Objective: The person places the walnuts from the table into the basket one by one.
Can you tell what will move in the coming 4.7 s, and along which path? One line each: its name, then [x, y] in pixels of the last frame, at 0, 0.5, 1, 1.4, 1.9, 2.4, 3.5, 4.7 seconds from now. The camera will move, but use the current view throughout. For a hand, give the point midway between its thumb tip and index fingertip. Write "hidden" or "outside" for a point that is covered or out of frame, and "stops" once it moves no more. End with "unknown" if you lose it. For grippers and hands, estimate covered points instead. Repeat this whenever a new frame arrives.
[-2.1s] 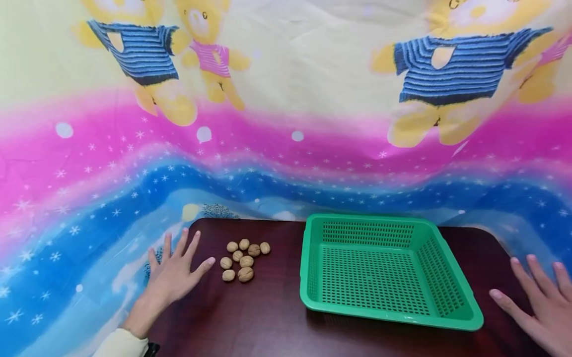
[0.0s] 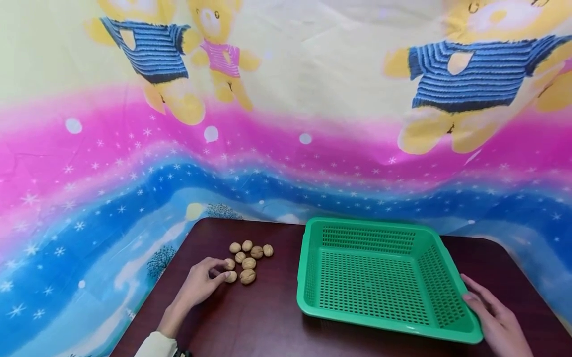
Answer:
green plastic basket: [382, 279] [370, 274] stops
small light walnut: [231, 277] [231, 277] [232, 277] [237, 271] [261, 253] [300, 240] [352, 259] [341, 279]
left hand: [231, 271] [233, 278] [235, 278] [240, 271] [265, 254] [305, 241] [359, 262] [355, 256]
right hand: [469, 283] [455, 276] [454, 275] [455, 275] [453, 275] [453, 279] stops

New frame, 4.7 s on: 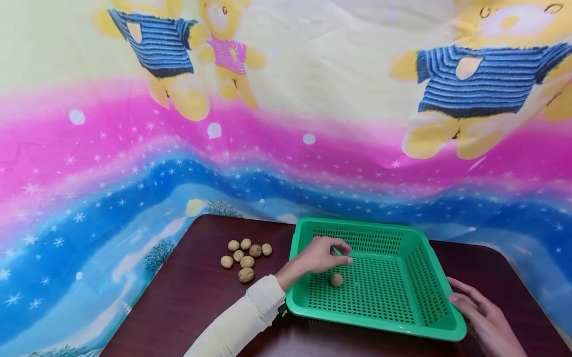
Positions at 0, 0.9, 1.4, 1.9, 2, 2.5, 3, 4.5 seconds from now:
large brown walnut: [246, 275] [246, 275] [246, 275] [247, 274] [247, 275] [247, 276] [260, 254] [342, 244]
left hand: [355, 258] [262, 246] [245, 265] [247, 273] [248, 275] [249, 274] [262, 253] [347, 245]

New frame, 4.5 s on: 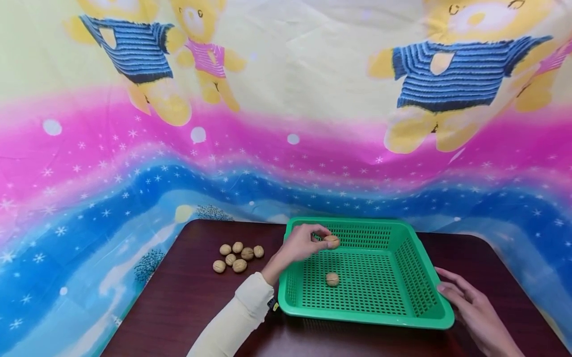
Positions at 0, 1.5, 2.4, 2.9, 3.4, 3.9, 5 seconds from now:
large brown walnut: [332, 242] [331, 266] stops
oval tan walnut: [219, 267] [219, 267] [219, 267] [219, 267] [219, 267] [219, 266] [258, 237]
left hand: [336, 242] [337, 250] [262, 231] [226, 244] [219, 257] [223, 264] [263, 235]

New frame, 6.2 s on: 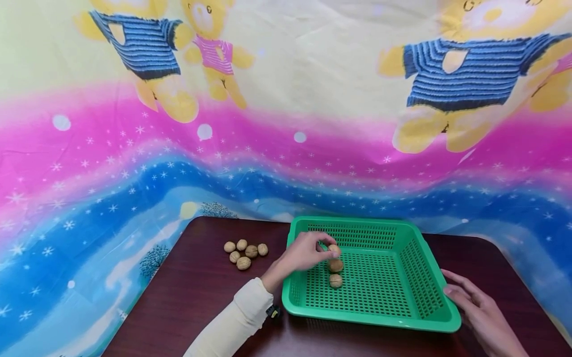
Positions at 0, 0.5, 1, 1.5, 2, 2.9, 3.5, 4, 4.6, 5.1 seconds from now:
oval tan walnut: [333, 252] [345, 275] [344, 284] [339, 301] stops
left hand: [342, 252] [354, 277] [351, 287] [350, 286] [351, 278] [271, 239] [242, 250] [245, 256] [248, 261] [247, 264]

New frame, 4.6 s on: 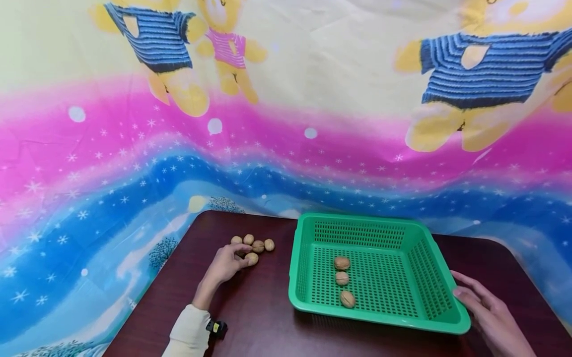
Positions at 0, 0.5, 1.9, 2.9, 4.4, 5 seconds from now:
round tan walnut: [251, 259] [252, 260] [279, 234] [351, 256] [352, 298] [352, 298]
left hand: [255, 256] [254, 259] [281, 234] [356, 258] [366, 273] [339, 251]

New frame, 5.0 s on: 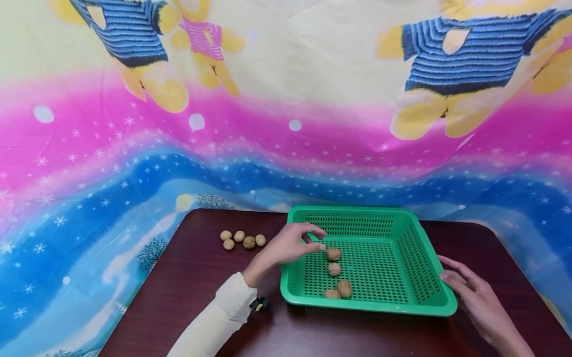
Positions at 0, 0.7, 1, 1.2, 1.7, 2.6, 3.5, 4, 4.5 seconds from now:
dark brown walnut: [249, 242] [249, 242] [249, 242] [249, 242] [249, 240] [251, 241] [290, 220] [328, 230] [347, 253]
left hand: [329, 244] [259, 229] [251, 234] [251, 236] [252, 239] [255, 240] [295, 220] [334, 230] [355, 256]

